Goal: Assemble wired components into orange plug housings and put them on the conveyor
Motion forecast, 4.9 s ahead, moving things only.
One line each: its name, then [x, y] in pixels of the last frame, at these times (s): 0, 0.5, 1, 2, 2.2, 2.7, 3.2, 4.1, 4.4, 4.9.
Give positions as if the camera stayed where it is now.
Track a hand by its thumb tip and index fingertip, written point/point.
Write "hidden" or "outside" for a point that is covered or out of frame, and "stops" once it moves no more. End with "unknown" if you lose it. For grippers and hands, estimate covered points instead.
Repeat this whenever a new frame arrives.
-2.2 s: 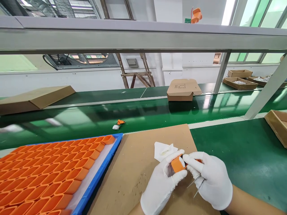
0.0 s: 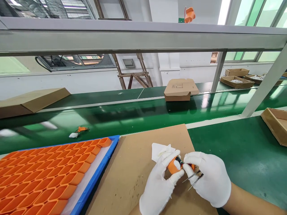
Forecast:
orange plug housing: [174, 165] [175, 167] [175, 171] [173, 166] [172, 161] [168, 163] [170, 164] [172, 171] stops
wired circuit board with orange plug: [185, 164] [185, 165] [185, 169] [185, 163] [186, 161] [184, 163] [189, 162] [184, 170] stops
metal tweezers: [195, 179] [188, 186] [187, 199] [204, 187] [206, 174] [198, 170] [207, 170] [200, 184] [201, 183] [201, 187]
left hand: [180, 169]/[180, 153] [178, 171]/[178, 153] [177, 174]/[179, 156] [181, 169]/[177, 157] [177, 162]/[178, 154] [178, 165]/[177, 158] [175, 169]/[174, 155] [179, 176]/[175, 166] stops
right hand: [189, 163]/[185, 164] [194, 172]/[179, 161] [190, 169]/[178, 164] [191, 162]/[186, 163] [193, 162]/[185, 154] [187, 167]/[180, 156] [187, 164]/[184, 155] [186, 168]/[175, 166] [187, 167]/[178, 166] [189, 169]/[178, 176]

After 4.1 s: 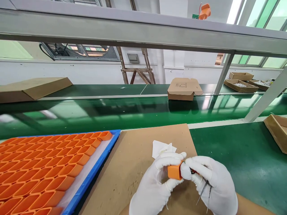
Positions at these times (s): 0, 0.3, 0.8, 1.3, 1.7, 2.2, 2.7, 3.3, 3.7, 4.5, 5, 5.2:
orange plug housing: [175, 171] [175, 172] [175, 172] [179, 173] [177, 171] [185, 187] [181, 180] [179, 169] [177, 165] [179, 185] [179, 188] [179, 189]
wired circuit board with orange plug: [189, 171] [190, 172] [189, 173] [188, 174] [188, 175] [199, 197] [186, 195] [185, 174] [183, 177] [183, 202] [183, 206] [183, 207]
metal tweezers: [206, 187] [207, 186] [205, 190] [208, 174] [210, 164] [210, 172] [207, 177] [202, 183] [223, 174] [210, 179] [208, 180] [209, 184]
left hand: [181, 177]/[179, 166] [182, 177]/[180, 165] [183, 177]/[180, 165] [187, 177]/[182, 165] [185, 180]/[179, 167] [194, 195]/[190, 180] [187, 183]/[187, 162] [174, 169]/[183, 160] [182, 174]/[184, 158] [187, 209]/[183, 191] [186, 213]/[183, 193] [185, 212]/[182, 192]
right hand: [191, 170]/[181, 167] [192, 168]/[183, 167] [193, 170]/[182, 177] unknown

